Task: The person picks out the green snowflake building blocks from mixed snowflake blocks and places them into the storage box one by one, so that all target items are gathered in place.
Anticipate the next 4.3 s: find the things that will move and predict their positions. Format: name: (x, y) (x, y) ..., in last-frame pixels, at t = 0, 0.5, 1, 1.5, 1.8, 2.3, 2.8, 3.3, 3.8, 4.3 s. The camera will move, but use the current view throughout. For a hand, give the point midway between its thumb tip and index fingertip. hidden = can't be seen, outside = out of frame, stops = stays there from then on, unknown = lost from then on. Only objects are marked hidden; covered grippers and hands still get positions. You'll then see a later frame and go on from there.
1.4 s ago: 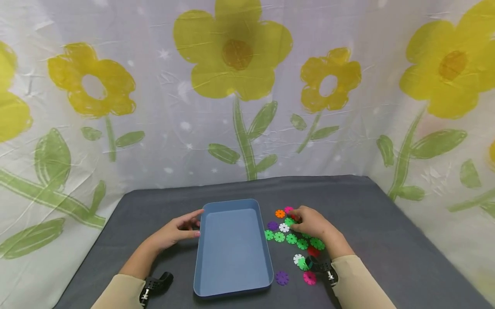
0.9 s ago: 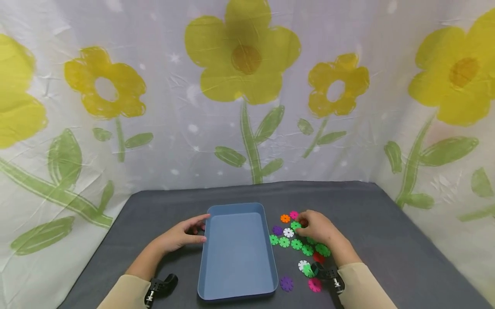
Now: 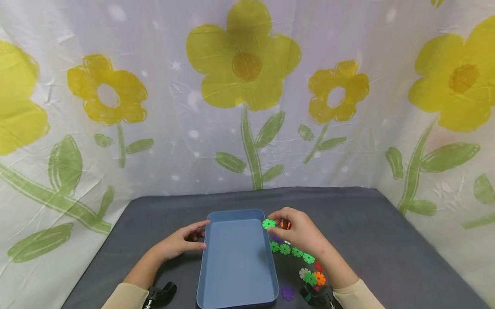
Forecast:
green snowflake block: (268, 224) (242, 244) (220, 285) hidden hidden hidden hidden (216, 299) stops
green snowflake block: hidden (299, 236) (299, 236) (299, 236) (299, 236) (299, 236) (299, 236) (299, 236) (299, 237) (298, 224)
right hand: (261, 224) (235, 244) (214, 282) (214, 291) (214, 294) (229, 260) (262, 224) (291, 229) (291, 236) (291, 223)

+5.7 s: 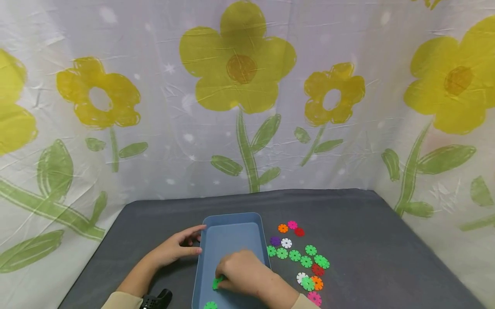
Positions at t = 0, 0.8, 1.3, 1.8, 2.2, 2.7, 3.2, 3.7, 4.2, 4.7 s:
green snowflake block: (271, 251) (271, 251) (271, 251) (271, 251) (269, 246) (270, 226) (241, 228) (224, 266) (215, 268) (213, 268)
right hand: (212, 280) (218, 261) (247, 232) (265, 247) (264, 245) (265, 227) (238, 230) (221, 264) (214, 268) (210, 286)

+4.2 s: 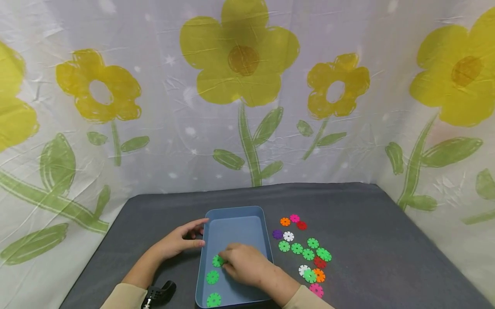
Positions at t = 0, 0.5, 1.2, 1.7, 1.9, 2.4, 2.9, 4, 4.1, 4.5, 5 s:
green snowflake block: (284, 245) (284, 245) (284, 245) (284, 245) (282, 245) (277, 245) (277, 224) (229, 251) (226, 250) (217, 247) (217, 245)
right hand: (216, 260) (213, 278) (254, 223) (279, 246) (279, 246) (278, 246) (271, 227) (227, 254) (226, 253) (221, 253) (240, 230)

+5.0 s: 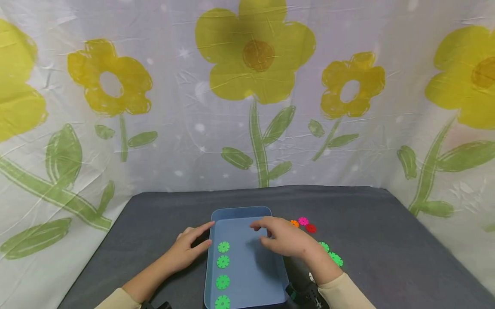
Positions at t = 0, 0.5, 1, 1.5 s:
green snowflake block: (307, 252) (307, 252) (304, 249) (287, 218)
right hand: (249, 231) (291, 241) (303, 251) (280, 221)

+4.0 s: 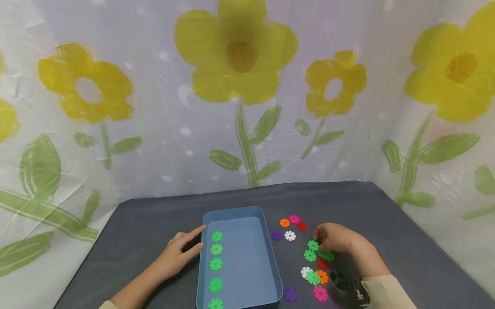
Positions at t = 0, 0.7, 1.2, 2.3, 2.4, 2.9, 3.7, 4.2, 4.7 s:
green snowflake block: (313, 245) (311, 238) (290, 234) (245, 300) (243, 300) (239, 301) stops
green snowflake block: (310, 255) (310, 255) (310, 255) (310, 255) (310, 255) (310, 255) (310, 255) (305, 249) (287, 237)
right hand: (311, 245) (308, 239) (287, 235) (239, 295) (235, 294) (239, 279) (299, 250) (298, 250) (280, 239)

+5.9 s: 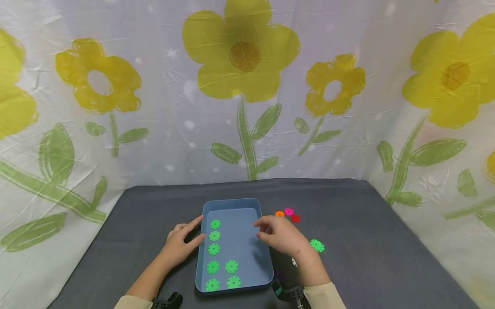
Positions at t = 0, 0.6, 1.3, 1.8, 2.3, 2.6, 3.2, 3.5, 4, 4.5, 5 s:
green snowflake block: (316, 244) (294, 235) (271, 225) (232, 249) stops
green snowflake block: (320, 247) (320, 247) (320, 247) (320, 247) (289, 248) (272, 249) (242, 250) (242, 244) (228, 236) stops
green snowflake block: (302, 265) (302, 265) (302, 265) (302, 265) (302, 265) (302, 265) (302, 265) (302, 265) (298, 259) (295, 254) (289, 239)
right hand: (249, 230) (303, 239) (261, 224) (226, 241) unknown

